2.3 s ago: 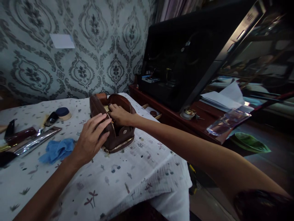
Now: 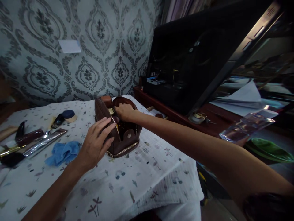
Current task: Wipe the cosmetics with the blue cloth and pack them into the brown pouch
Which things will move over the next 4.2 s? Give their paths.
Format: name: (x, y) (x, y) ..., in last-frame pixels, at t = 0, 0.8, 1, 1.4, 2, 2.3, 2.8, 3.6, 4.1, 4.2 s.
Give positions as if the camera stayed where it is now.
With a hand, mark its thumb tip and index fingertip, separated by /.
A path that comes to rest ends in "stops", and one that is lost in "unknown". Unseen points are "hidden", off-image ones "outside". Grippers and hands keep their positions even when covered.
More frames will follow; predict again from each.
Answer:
right hand: (118, 114)/(116, 111) (116, 112)/(116, 111) (116, 109)/(116, 108) (121, 114)/(120, 113) (122, 113)/(119, 113) (118, 113)/(117, 112) (118, 114)/(116, 113) (136, 134)/(127, 139) (140, 142)/(127, 145) (141, 142)/(127, 145)

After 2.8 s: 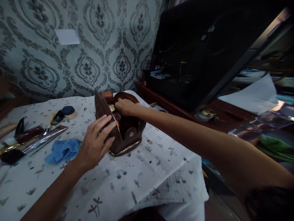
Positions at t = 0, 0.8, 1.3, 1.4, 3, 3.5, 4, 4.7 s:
right hand: (119, 110)/(118, 109) (139, 133)/(129, 138) (143, 142)/(129, 145) (144, 141)/(129, 144) unknown

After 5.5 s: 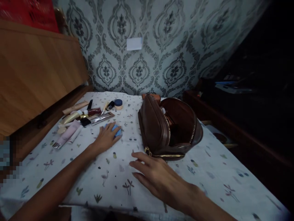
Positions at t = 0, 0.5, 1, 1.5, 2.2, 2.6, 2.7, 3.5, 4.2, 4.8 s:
blue cloth: (117, 131) (94, 118) (97, 127) (90, 117) (91, 118) (93, 114) (94, 114) (88, 117) (90, 119) (89, 120)
silver cosmetic tube: (102, 118) (105, 117) (110, 120) (121, 120) stops
left hand: (120, 135)/(121, 126) (99, 120)/(100, 118) (100, 120)/(101, 120) (104, 113)/(104, 112) (104, 113)/(103, 111) (104, 108)/(104, 106) (105, 108)/(104, 106) (105, 113)/(103, 114) (102, 113)/(102, 114) (103, 113)/(102, 114)
right hand: (136, 171)/(130, 169) (114, 145)/(110, 144) (115, 147)/(110, 146) (115, 147)/(110, 147) (115, 147)/(110, 147) (115, 148)/(110, 148) (115, 148)/(110, 147) (111, 126)/(108, 127) (108, 106)/(107, 105) (106, 106)/(106, 104)

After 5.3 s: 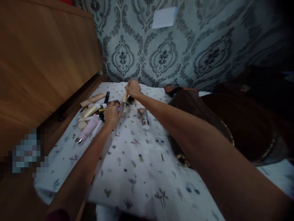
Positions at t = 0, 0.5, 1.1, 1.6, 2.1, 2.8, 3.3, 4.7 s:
blue cloth: (119, 109) (110, 142) (119, 139) (124, 139) (124, 141) (123, 142) (121, 145) (123, 145)
cream-handled makeup brush: (125, 99) (129, 126) (146, 137) (152, 141) (150, 140) (150, 143) (150, 142) (149, 145)
left hand: (122, 107)/(120, 107) (119, 132)/(114, 131) (129, 127)/(123, 124) (133, 131)/(129, 126) (134, 132)/(129, 127) (133, 132)/(130, 128) (131, 130)/(130, 124) (131, 129)/(125, 136)
right hand: (128, 86)/(127, 86) (136, 108)/(135, 114) (145, 129)/(149, 132) (147, 144)/(148, 135) (148, 140)/(145, 143) (146, 143)/(145, 146) (149, 142)/(146, 146) (147, 147)/(145, 144)

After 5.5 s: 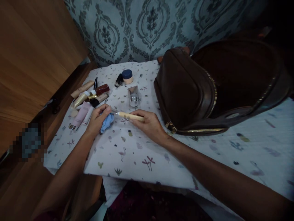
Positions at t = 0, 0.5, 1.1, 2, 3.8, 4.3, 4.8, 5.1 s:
blue cloth: (107, 123) (108, 122) (108, 122) (107, 124) hidden hidden (117, 128) (121, 123)
cream-handled makeup brush: (126, 115) (126, 114) (125, 113) (126, 114) (137, 120) (135, 119) (133, 119) (135, 116)
left hand: (112, 106)/(111, 114) (111, 106)/(110, 116) (111, 107)/(114, 106) (116, 110)/(116, 109) unknown
right hand: (130, 119)/(128, 117) (131, 117)/(134, 117) (132, 110)/(134, 115) (132, 111)/(133, 116) (127, 120)/(134, 121) (127, 117)/(137, 120) (131, 120)/(130, 116) (133, 117)/(132, 116)

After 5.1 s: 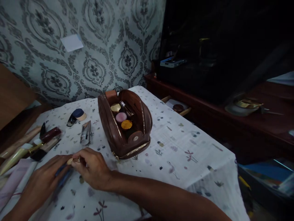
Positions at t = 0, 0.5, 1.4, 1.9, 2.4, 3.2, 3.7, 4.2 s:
blue cloth: (62, 174) hidden hidden hidden (66, 167) (64, 163) (65, 172) (70, 162)
cream-handled makeup brush: (73, 161) (80, 153) (78, 155) (76, 155) (72, 155) (68, 158) (65, 154) (74, 134)
left hand: (69, 165)/(76, 158) (66, 159)/(74, 152) (73, 158)/(75, 152) (74, 157)/(76, 153) (74, 158)/(74, 156) (71, 159)/(71, 156) (68, 156)/(68, 159) (74, 151)/(74, 153)
right hand: (70, 164)/(70, 162) (79, 152)/(79, 150) (79, 152)/(83, 153) (74, 158)/(77, 158) (72, 158)/(72, 154) (64, 164)/(68, 159) (62, 163)/(62, 154) (82, 146)/(77, 139)

